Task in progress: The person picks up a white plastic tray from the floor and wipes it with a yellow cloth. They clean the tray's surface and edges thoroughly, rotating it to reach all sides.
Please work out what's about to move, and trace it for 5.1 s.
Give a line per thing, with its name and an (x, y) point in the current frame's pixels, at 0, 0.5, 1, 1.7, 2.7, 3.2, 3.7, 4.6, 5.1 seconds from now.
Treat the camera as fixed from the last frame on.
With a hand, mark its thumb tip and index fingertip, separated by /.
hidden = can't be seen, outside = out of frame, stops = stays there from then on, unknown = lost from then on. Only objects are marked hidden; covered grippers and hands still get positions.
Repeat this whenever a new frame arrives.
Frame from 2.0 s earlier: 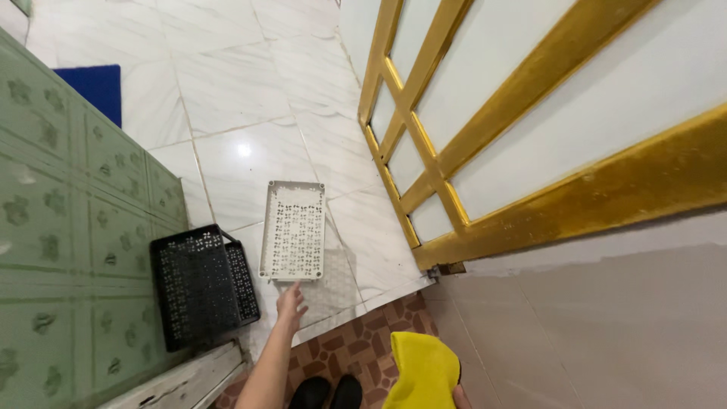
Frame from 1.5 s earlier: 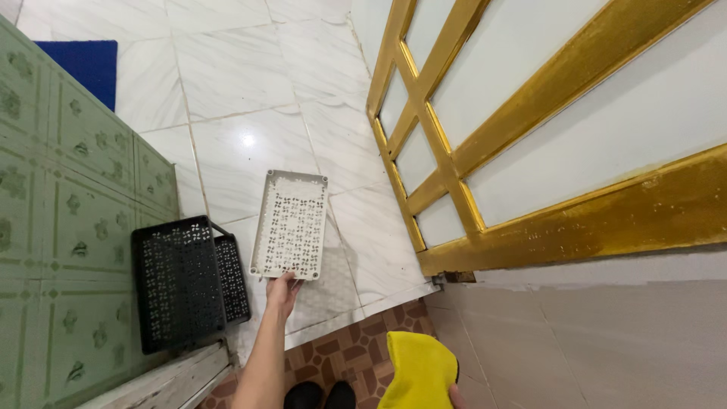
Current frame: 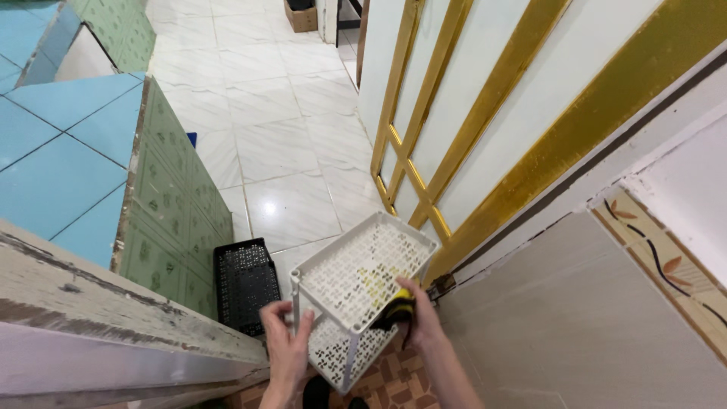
white two-tier plastic tray rack: (361, 276) (344, 258) (336, 255) (362, 258) (379, 250) (370, 250) (355, 255) (374, 284) (409, 312)
yellow cloth with black trim: (395, 304) (397, 283) (409, 250) (404, 211) (427, 223) (445, 241) (436, 270) (505, 349) (472, 292)
left hand: (306, 313)/(288, 307) (337, 323)/(367, 290) (335, 308)/(352, 277) (360, 333)/(377, 295) (383, 323)/(403, 292) (335, 309)/(365, 270) (274, 277)/(300, 263) (322, 281)/(343, 254) (353, 284)/(388, 270)
right hand: (397, 281)/(385, 284) (389, 256)/(377, 255) (439, 231)/(410, 228) (407, 219)/(410, 194) (423, 229)/(413, 225) (429, 230)/(421, 225) (423, 257)/(411, 247) (517, 359)/(530, 340) (451, 303)/(459, 272)

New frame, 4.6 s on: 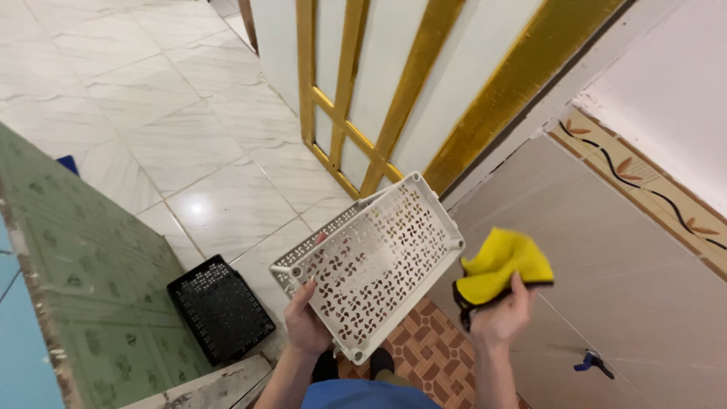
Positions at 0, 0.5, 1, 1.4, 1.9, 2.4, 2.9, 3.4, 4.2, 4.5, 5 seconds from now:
white two-tier plastic tray rack: (375, 266) (415, 281) (436, 268) (421, 257) (403, 258) (414, 244) (433, 250) (456, 256) (508, 269) (535, 311) (611, 376)
yellow cloth with black trim: (503, 269) (458, 229) (412, 263) (420, 299) (480, 254) (428, 297) (491, 263) (539, 235) (476, 277) (574, 294) (548, 395)
left hand: (315, 281)/(322, 241) (350, 272)/(375, 240) (366, 254)/(393, 230) (351, 245)/(373, 219) (335, 248)/(356, 220) (356, 250)/(365, 221) (370, 248)/(382, 220) (383, 240)/(409, 217) (439, 268)/(458, 236) (475, 291)/(493, 260) (537, 336)/(553, 309)
right hand: (518, 275)/(521, 253) (441, 246)/(440, 215) (412, 291)/(383, 265) (439, 335)/(409, 323) (480, 282)/(455, 259) (433, 331)/(407, 315) (497, 282)/(470, 269) (503, 246)/(536, 209) (458, 307)/(453, 268) (554, 315)/(565, 276) outside/(519, 398)

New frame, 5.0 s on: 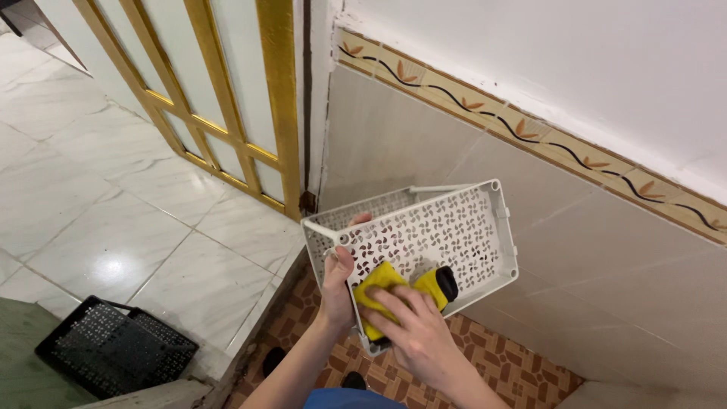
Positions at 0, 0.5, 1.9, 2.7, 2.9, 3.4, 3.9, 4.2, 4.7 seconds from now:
white two-tier plastic tray rack: (418, 254) (451, 298) (416, 248) (398, 250) (380, 249) (372, 249) (373, 246) (381, 270) (417, 286)
yellow cloth with black trim: (398, 295) (429, 286) (394, 280) (387, 236) (403, 222) (423, 219) (376, 236) (436, 212) (402, 303)
left hand: (337, 244)/(368, 217) (398, 283)/(406, 254) (353, 228)/(371, 209) (337, 230)/(358, 207) (328, 227)/(346, 208) (324, 230)/(340, 207) (318, 237)/(338, 212) (330, 260)/(345, 228) (363, 282)/(376, 250)
right hand: (395, 334)/(369, 309) (413, 313)/(391, 288) (387, 318)/(362, 286) (379, 254)/(355, 227) (396, 231)/(373, 211) (414, 228)/(403, 194) (376, 257)/(356, 228) (446, 240)/(438, 199) (396, 326)/(371, 298)

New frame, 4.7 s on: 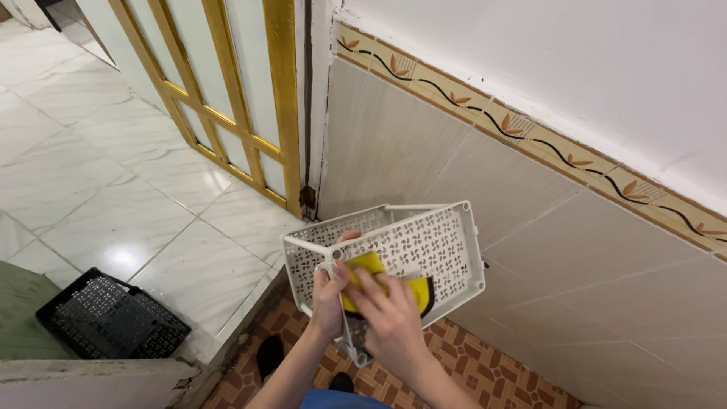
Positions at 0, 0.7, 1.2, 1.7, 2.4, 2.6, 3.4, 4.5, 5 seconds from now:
white two-tier plastic tray rack: (398, 268) (363, 241) (369, 210) (355, 208) (397, 236) (410, 237) (450, 269) (435, 270) (389, 255)
yellow cloth with black trim: (384, 286) (432, 210) (356, 220) (441, 212) (469, 290) (458, 308) (400, 339) (417, 273) (473, 260)
left hand: (345, 259)/(362, 234) (320, 222)/(340, 204) (316, 192)/(341, 184) (315, 181)/(345, 177) (361, 210)/(390, 202) (372, 211)/(397, 202) (418, 258)/(432, 247) (395, 239)/(410, 226) (364, 225)/(386, 214)
right hand: (378, 310)/(354, 278) (432, 229)/(431, 191) (352, 241)/(339, 203) (434, 235)/(447, 197) (462, 306)/(481, 281) (457, 319)/(463, 293) (410, 313)/(402, 302) (404, 299)/(397, 258) (460, 277)/(470, 240)

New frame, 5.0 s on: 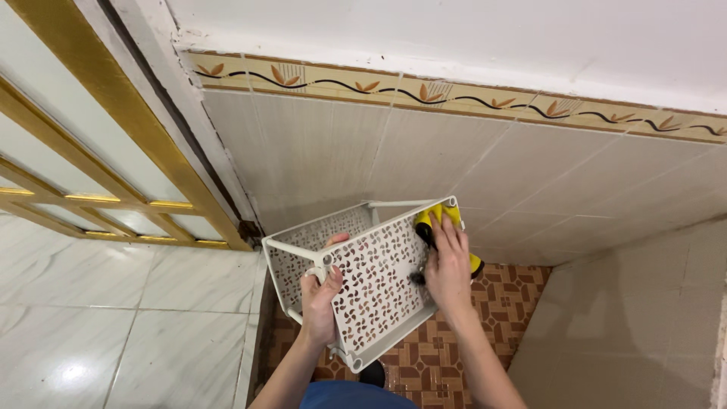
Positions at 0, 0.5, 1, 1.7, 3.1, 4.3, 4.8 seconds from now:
white two-tier plastic tray rack: (375, 278) (385, 269) (355, 274) (374, 248) (386, 261) (398, 253) (430, 268)
yellow cloth with black trim: (443, 229) (369, 277) (430, 230) (394, 311) (414, 299) (461, 256) (474, 219)
left hand: (337, 266)/(348, 237) (335, 267)/(344, 245) (326, 284)/(329, 246) (336, 262)/(345, 230) (302, 237)/(327, 223) (307, 220)/(340, 234) (369, 289)/(385, 223)
right hand: (439, 249)/(432, 213) (371, 299)/(342, 279) (435, 261)/(429, 225) (394, 331)/(386, 308) (414, 329)/(398, 303) (445, 274)/(434, 262) (458, 236)/(450, 224)

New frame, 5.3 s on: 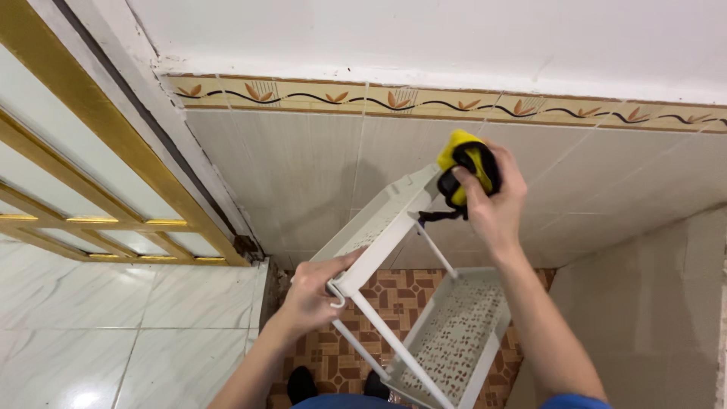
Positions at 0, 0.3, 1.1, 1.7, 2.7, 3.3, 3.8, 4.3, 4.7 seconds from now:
white two-tier plastic tray rack: (409, 273) (396, 267) (423, 269) (446, 287) (423, 278) (421, 266) (425, 267) (391, 272) (397, 283)
yellow cloth with black trim: (468, 170) (416, 199) (457, 242) (531, 246) (474, 276) (479, 296) (474, 335) (482, 305) (500, 314)
left hand: (359, 292)/(367, 251) (360, 303)/(377, 260) (398, 322)/(417, 295) (402, 358)/(429, 322) (435, 294)/(458, 245) (423, 331)/(457, 289) (416, 325)/(449, 310) (399, 337)/(430, 327) (404, 349)/(422, 336)
right hand: (459, 172)/(472, 148) (410, 218)/(409, 196) (449, 263)/(461, 227) (521, 228)/(526, 220) (470, 252)/(485, 264) (481, 305)/(501, 265) (463, 336)/(482, 325) (495, 323)/(488, 288) (520, 319)/(503, 290)

